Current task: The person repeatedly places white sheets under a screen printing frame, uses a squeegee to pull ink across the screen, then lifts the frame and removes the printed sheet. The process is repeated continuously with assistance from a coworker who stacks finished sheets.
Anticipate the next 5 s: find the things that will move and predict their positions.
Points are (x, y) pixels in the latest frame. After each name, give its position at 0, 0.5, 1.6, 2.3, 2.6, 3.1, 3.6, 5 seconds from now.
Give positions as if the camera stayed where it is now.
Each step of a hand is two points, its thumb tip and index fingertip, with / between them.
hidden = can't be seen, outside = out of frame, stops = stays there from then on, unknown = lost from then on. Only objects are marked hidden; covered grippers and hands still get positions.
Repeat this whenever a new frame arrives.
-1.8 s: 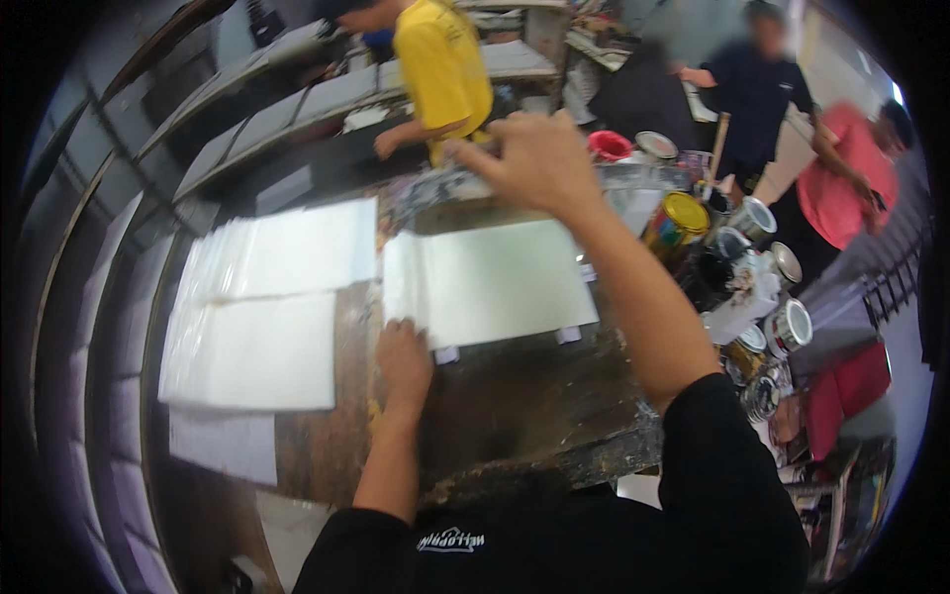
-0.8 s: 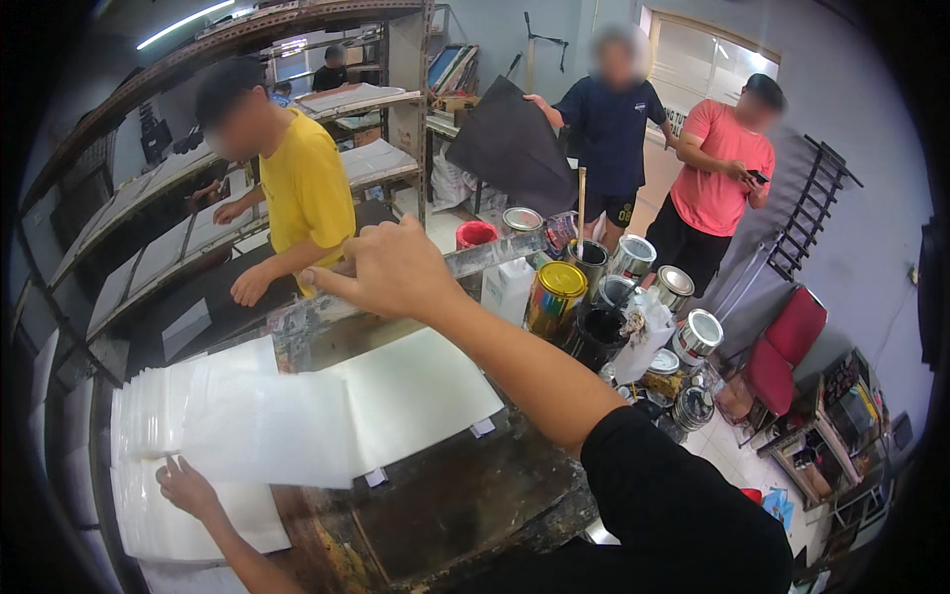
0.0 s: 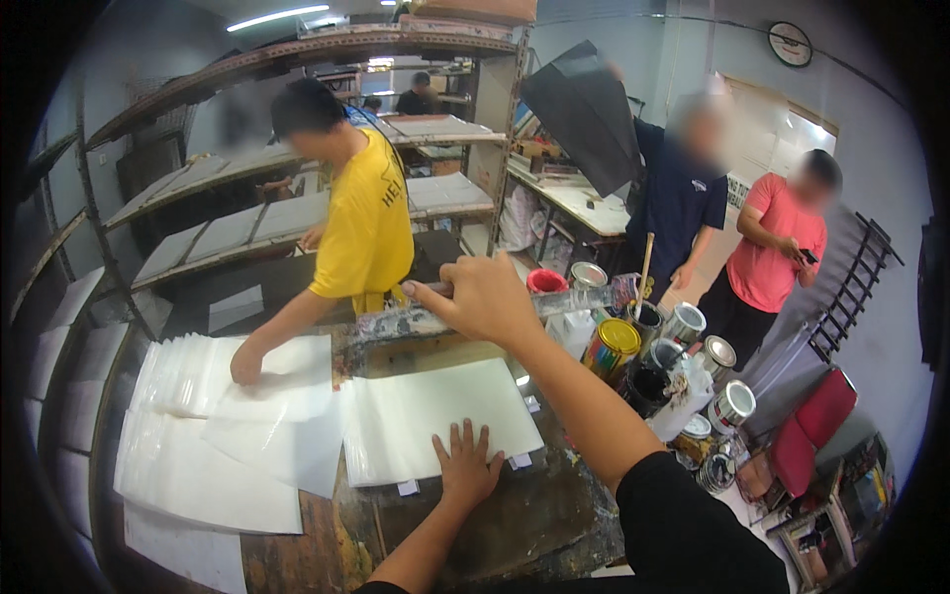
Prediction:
screen printing frame with green mesh: (482, 315) (474, 316) (472, 315) (476, 310) (477, 312) (471, 306) (467, 310) (469, 406)
squeegee: (460, 288) (457, 285) hidden (457, 267) (461, 272) (455, 258) (454, 260) (470, 442)
left hand: (500, 454)/(482, 426) (496, 446)/(474, 420) (495, 450)/(473, 422) (492, 435)/(479, 413) (504, 439)/(488, 415) (508, 445)/(495, 419) (501, 448)/(490, 422) (451, 511)/(399, 473)
right hand: (410, 293)/(454, 298) (407, 294)/(444, 296) (393, 294)/(429, 291) (404, 273)/(451, 281) (407, 277)/(458, 285) (398, 262)/(441, 267) (401, 275)/(443, 270) (469, 455)/(458, 437)

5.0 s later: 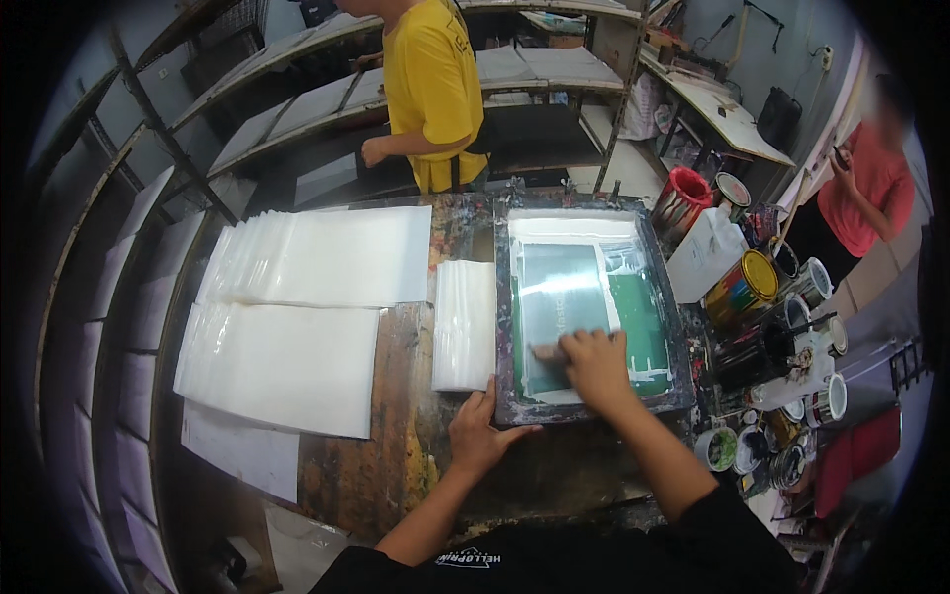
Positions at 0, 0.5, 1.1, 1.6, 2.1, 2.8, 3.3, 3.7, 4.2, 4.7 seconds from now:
screen printing frame with green mesh: (585, 312) (584, 307) (604, 291) (639, 224) (629, 215) (625, 213) (630, 204) (629, 216) stops
squeegee: (576, 352) (566, 223) (600, 344) (620, 188) (626, 170) (616, 154) (608, 137) (617, 153) (616, 159) hidden
translucent white sheet: (551, 320) (551, 320) (551, 320) (551, 320) (556, 326) (364, 325) (364, 325) (364, 325) hidden hidden
left hand: (536, 430)/(491, 376) (536, 425)/(492, 371) (552, 377)/(500, 328) (546, 407)/(497, 362) (550, 342)/(501, 311) (591, 372)/(587, 338) (598, 374)/(597, 340) (588, 369)/(587, 339) (595, 366)/(593, 336) (593, 344)/(563, 300)
right hand: (570, 367)/(564, 344) (559, 233)/(557, 221) (566, 360)/(598, 330) (562, 183)/(612, 198) (559, 171)/(610, 189) (546, 150)/(597, 164) (559, 120)/(607, 156) (560, 147)/(609, 176) (545, 156)/(596, 162) (563, 137)/(622, 176)

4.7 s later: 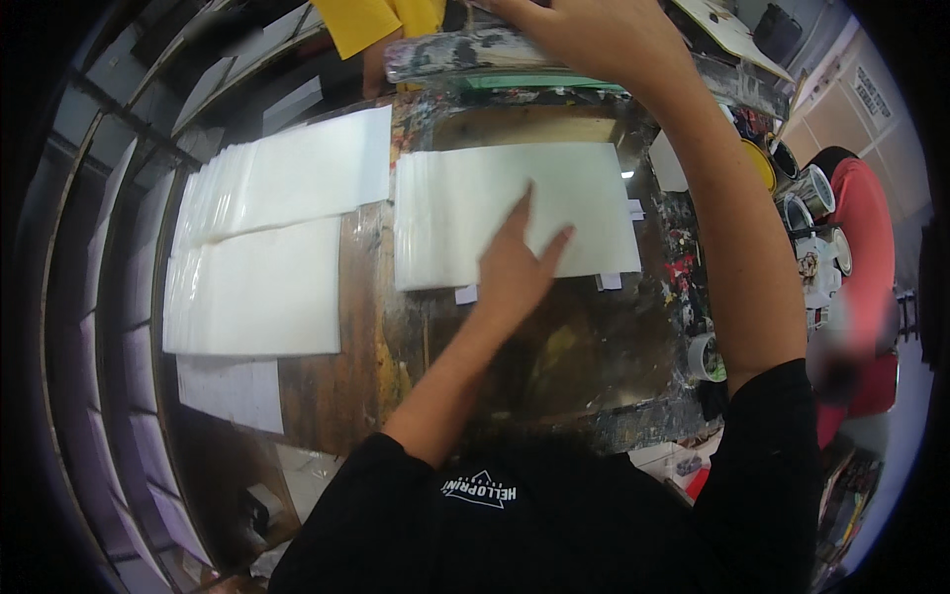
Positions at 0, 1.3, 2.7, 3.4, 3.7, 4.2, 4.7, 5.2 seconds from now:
screen printing frame with green mesh: (564, 71) (549, 196) (583, 109) (578, 76) (577, 68) (569, 79) (555, 200) (552, 198)
squeegee: hidden (532, 162) (552, 46) hidden hidden hidden (550, 286) (522, 129)
translucent white sheet: (520, 212) hidden (363, 219) (321, 62) (321, 62) (321, 62) hidden hidden
left hand: (562, 231)/(523, 185) (509, 327)/(453, 268) (441, 244)/(417, 208) (577, 240)/(570, 214) (588, 257)/(584, 224) (532, 214)/(503, 175) (510, 323)/(457, 267) (509, 334)/(455, 271)
right hand: outside/(563, 37) (532, 178)/(530, 160) (470, 48)/(550, 55) outside/(560, 26) outside/(548, 18) (463, 10)/(543, 37) (560, 297)/(544, 272) (522, 142)/(517, 127)

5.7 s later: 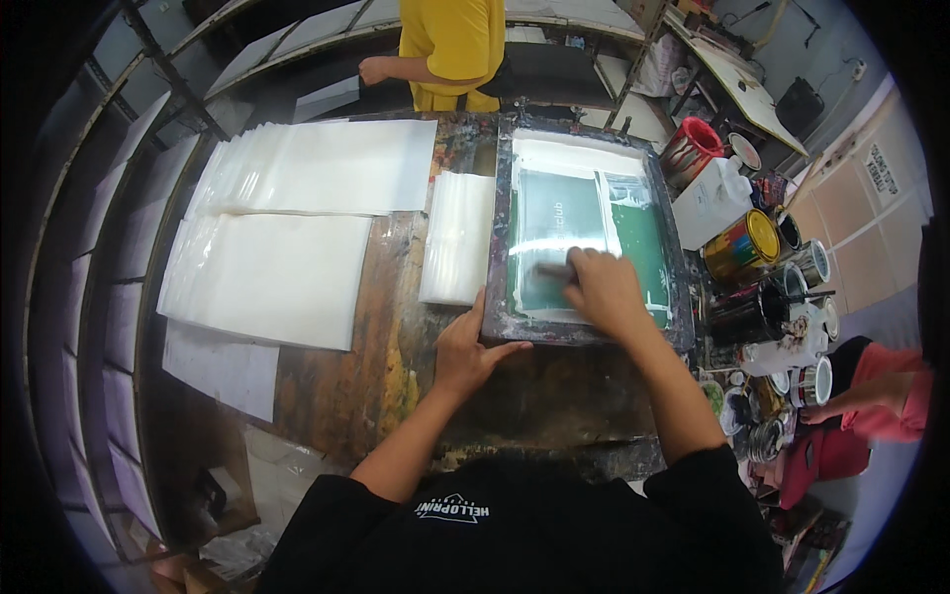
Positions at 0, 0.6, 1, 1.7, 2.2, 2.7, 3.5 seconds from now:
screen printing frame with green mesh: (582, 238) (634, 161) (634, 143) (640, 150) (642, 189) (589, 235) (586, 231)
squeegee: (576, 272) (625, 108) (637, 87) (621, 91) (611, 181) (568, 319) (564, 225)
translucent white sheet: hidden (546, 244) (557, 241) (451, 221) stops
left hand: (523, 346)/(481, 284) (468, 286)/(447, 283) (476, 246)/(464, 261) (585, 361)/(574, 296) (536, 252)/(462, 177) (523, 350)/(479, 295) (519, 343)/(475, 286)
right hand: (566, 286)/(576, 261) (576, 101)/(639, 124) (579, 74)/(641, 105) (565, 76)/(626, 102) (557, 170)/(607, 159) (561, 332)/(560, 310) (557, 240)/(557, 220)

